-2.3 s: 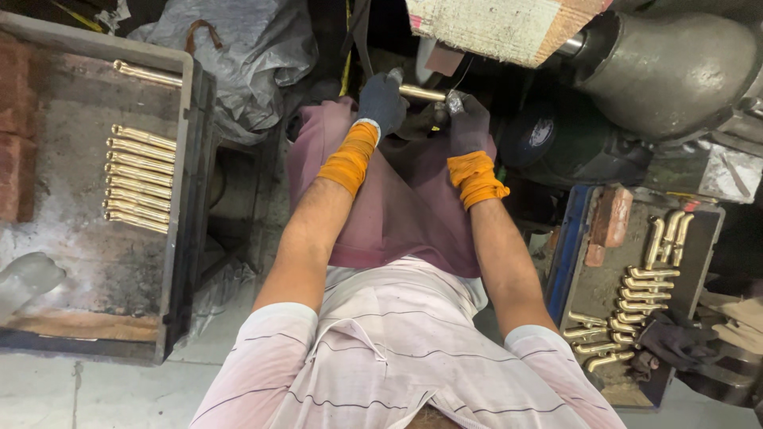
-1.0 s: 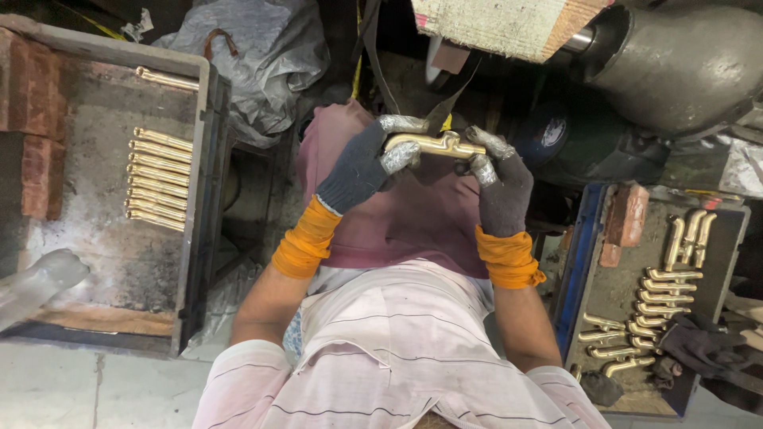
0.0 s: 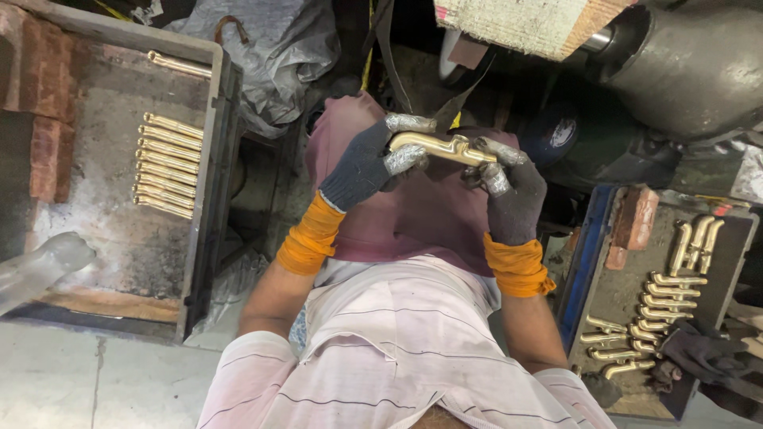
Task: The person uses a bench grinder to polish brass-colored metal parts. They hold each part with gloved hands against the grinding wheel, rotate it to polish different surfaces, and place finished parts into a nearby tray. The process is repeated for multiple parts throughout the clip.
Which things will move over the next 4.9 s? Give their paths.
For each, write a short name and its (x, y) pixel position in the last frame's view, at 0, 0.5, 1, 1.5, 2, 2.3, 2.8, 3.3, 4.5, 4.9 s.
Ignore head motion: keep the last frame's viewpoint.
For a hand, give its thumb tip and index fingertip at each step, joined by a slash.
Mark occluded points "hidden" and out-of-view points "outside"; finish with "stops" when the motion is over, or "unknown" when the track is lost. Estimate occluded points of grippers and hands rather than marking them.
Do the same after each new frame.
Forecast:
curved brass handle: (442, 148) (445, 153) (447, 155) (448, 158) (449, 153) (450, 111) (439, 85) (435, 85) (147, 67) (169, 65)
left hand: (417, 155)/(427, 131) (420, 160)/(428, 132) (423, 168)/(431, 133) (426, 169)/(434, 135) (422, 149)/(433, 131) (422, 95)/(432, 90) (419, 66)/(416, 80) (414, 69)/(414, 63) (131, 54)/(107, 54) (163, 51)/(136, 55)
right hand: (486, 164)/(486, 148) (487, 169)/(489, 153) (489, 171)/(493, 151) (491, 177)/(496, 154) (485, 179)/(488, 155) (473, 126)/(468, 111) (460, 87)/(456, 85) (456, 89)/(454, 80) (484, 151)/(488, 131) (482, 153)/(487, 134)

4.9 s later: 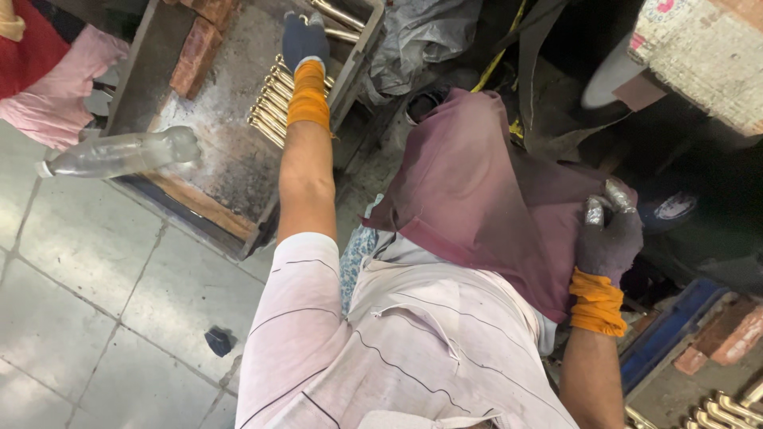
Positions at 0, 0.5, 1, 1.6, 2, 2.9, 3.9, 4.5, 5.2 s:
curved brass handle: (330, 31) (330, 24) (317, 40) stops
curved brass handle: (657, 415) (657, 415) (657, 415) (657, 415) (657, 415) (657, 415) (661, 364) (703, 273) (577, 157)
left hand: (316, 13)/(292, 10) (336, 23)/(316, 15) (304, 16)/outside (502, 96)/(509, 72) (522, 130)/(531, 111) (492, 138)/(508, 110) (473, 159)/(494, 143) (587, 198)/(603, 182) (545, 129)/(544, 124)
right hand: (595, 204)/(609, 188) (592, 201)/(607, 184) (622, 204)/(634, 181) (636, 276)/(597, 241) outside/(742, 223) (663, 351)/(662, 349) (638, 356)/(650, 371) (661, 284)/(720, 273) (695, 244)/(748, 240)

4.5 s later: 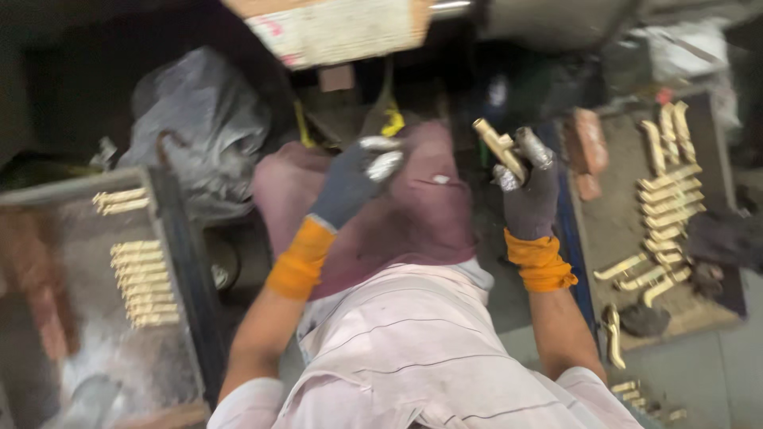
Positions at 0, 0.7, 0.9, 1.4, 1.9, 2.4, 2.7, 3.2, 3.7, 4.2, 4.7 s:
curved brass handle: (501, 149) (365, 135) (355, 125) (350, 120) (352, 122) (354, 125) (356, 127) (379, 141) (380, 145) (366, 118) (359, 109)
reddish-brown polishing compound bar: (587, 141) (587, 141) (584, 127) (442, 142) (344, 137) (357, 121) (482, 123) (589, 144) stops
left hand: (390, 159)/(389, 140) (336, 130)/(335, 126) (330, 114)/(330, 116) (332, 109)/(333, 113) (324, 108)/(326, 107) (330, 105)/(328, 107) (329, 118)/(326, 118) (342, 132)/(345, 131) (341, 132)/(347, 130) (336, 111)/(342, 104) (344, 100)/(346, 106)
right hand: (499, 173)/(521, 136) (504, 124)/(527, 95) (567, 132)/(610, 119) (442, 144)/(446, 125) (338, 134)/(344, 121) (346, 135)/(365, 101) (473, 122)/(490, 101) (569, 150)/(595, 139) (428, 158)/(433, 121) (387, 126)/(383, 107) (384, 99)/(382, 110)

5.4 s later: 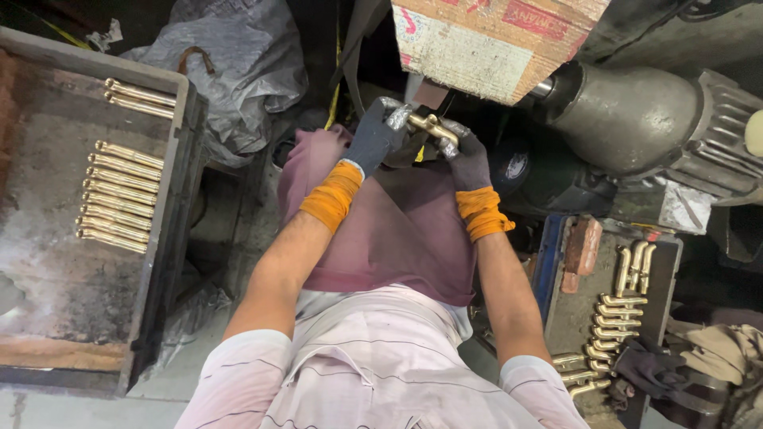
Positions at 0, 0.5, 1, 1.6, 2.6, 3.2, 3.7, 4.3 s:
curved brass handle: (429, 126) (424, 126) (413, 126) (426, 122) (411, 121) (413, 121) (415, 138) (435, 197)
left hand: (405, 112)/(403, 111) (400, 109)/(396, 114) (394, 107)/(393, 114) (402, 105)/(401, 103) (396, 103)/(391, 110) (397, 105)/(391, 111) (402, 112)/(400, 116) (436, 152)/(442, 151)
right hand: (441, 141)/(443, 123) (438, 138)/(434, 128) (433, 128)/(429, 139) (436, 136)/(437, 121) (426, 126)/(423, 124) (431, 120)/(425, 133) (432, 155)/(422, 165) (412, 242)/(417, 218)

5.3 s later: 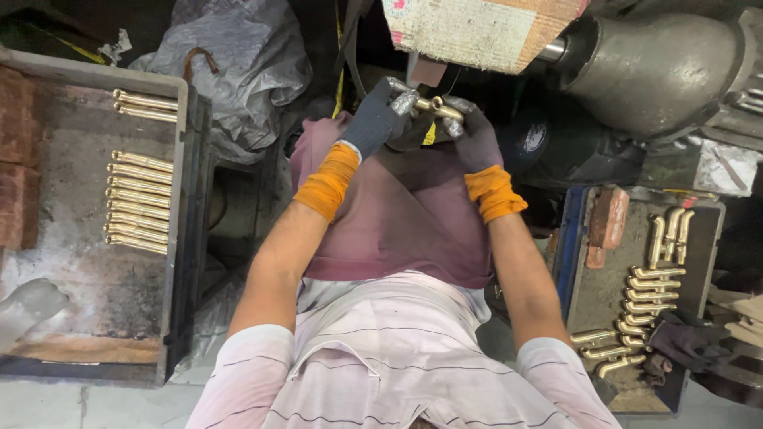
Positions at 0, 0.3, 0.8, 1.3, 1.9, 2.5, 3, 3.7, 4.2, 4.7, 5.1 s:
curved brass handle: (434, 107) (430, 108) (418, 112) (412, 114) (407, 111) (413, 117) (413, 114) (408, 107) (405, 113) (434, 117) (421, 100)
left hand: (411, 101)/(407, 98) (405, 100)/(402, 97) (400, 94)/(396, 99) (392, 93)/(390, 98) (393, 87)/(386, 87) (405, 91)/(409, 77) (402, 85)/(405, 79) (396, 82)/(390, 84) (396, 88)/(387, 93) (403, 122)/(408, 120) (407, 117)/(415, 121)
right hand: (446, 123)/(445, 102) (441, 123)/(440, 102) (435, 121)/(434, 114) (435, 111)/(430, 125) (420, 124)/(417, 128) (403, 140)/(408, 132) (409, 134)/(403, 131) (416, 119)/(411, 126) (417, 121)/(411, 118) (467, 110)/(464, 97) (440, 80)/(439, 74)

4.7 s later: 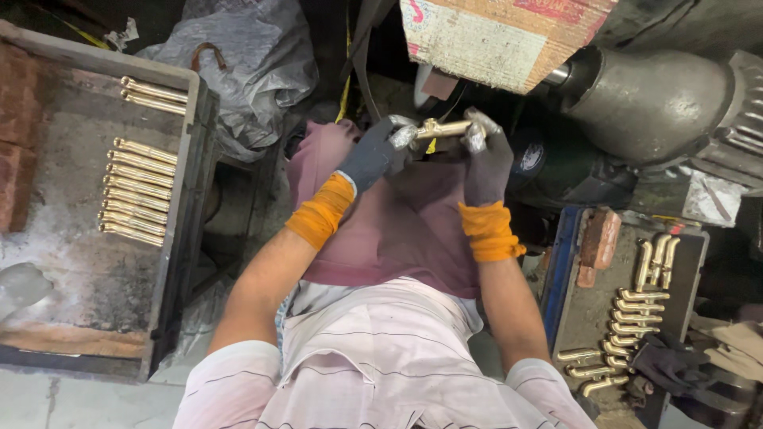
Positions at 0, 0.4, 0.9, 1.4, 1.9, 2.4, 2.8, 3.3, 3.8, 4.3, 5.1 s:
curved brass handle: (440, 130) (427, 111) (426, 111) (431, 106) (415, 109) (411, 110) (410, 110) (410, 105) (410, 106) (410, 108) (423, 150)
left hand: (408, 132)/(414, 131) (412, 127)/(420, 132) (412, 131)/(418, 131) (406, 121)/(412, 120) (389, 88)/(390, 92) (389, 98)/(389, 102) (392, 87)/(386, 98) (387, 86)/(389, 93) (388, 87)/(390, 92) (391, 92)/(389, 93) (398, 122)/(402, 128)
right hand: (473, 126)/(471, 113) (447, 93)/(446, 86) (448, 86)/(446, 79) (458, 92)/(452, 88) (432, 119)/(434, 104) (434, 106)/(421, 111) (430, 118)/(431, 123) (433, 108)/(426, 110) (432, 110)/(424, 109) (432, 106)/(428, 121) (451, 162)/(439, 148)

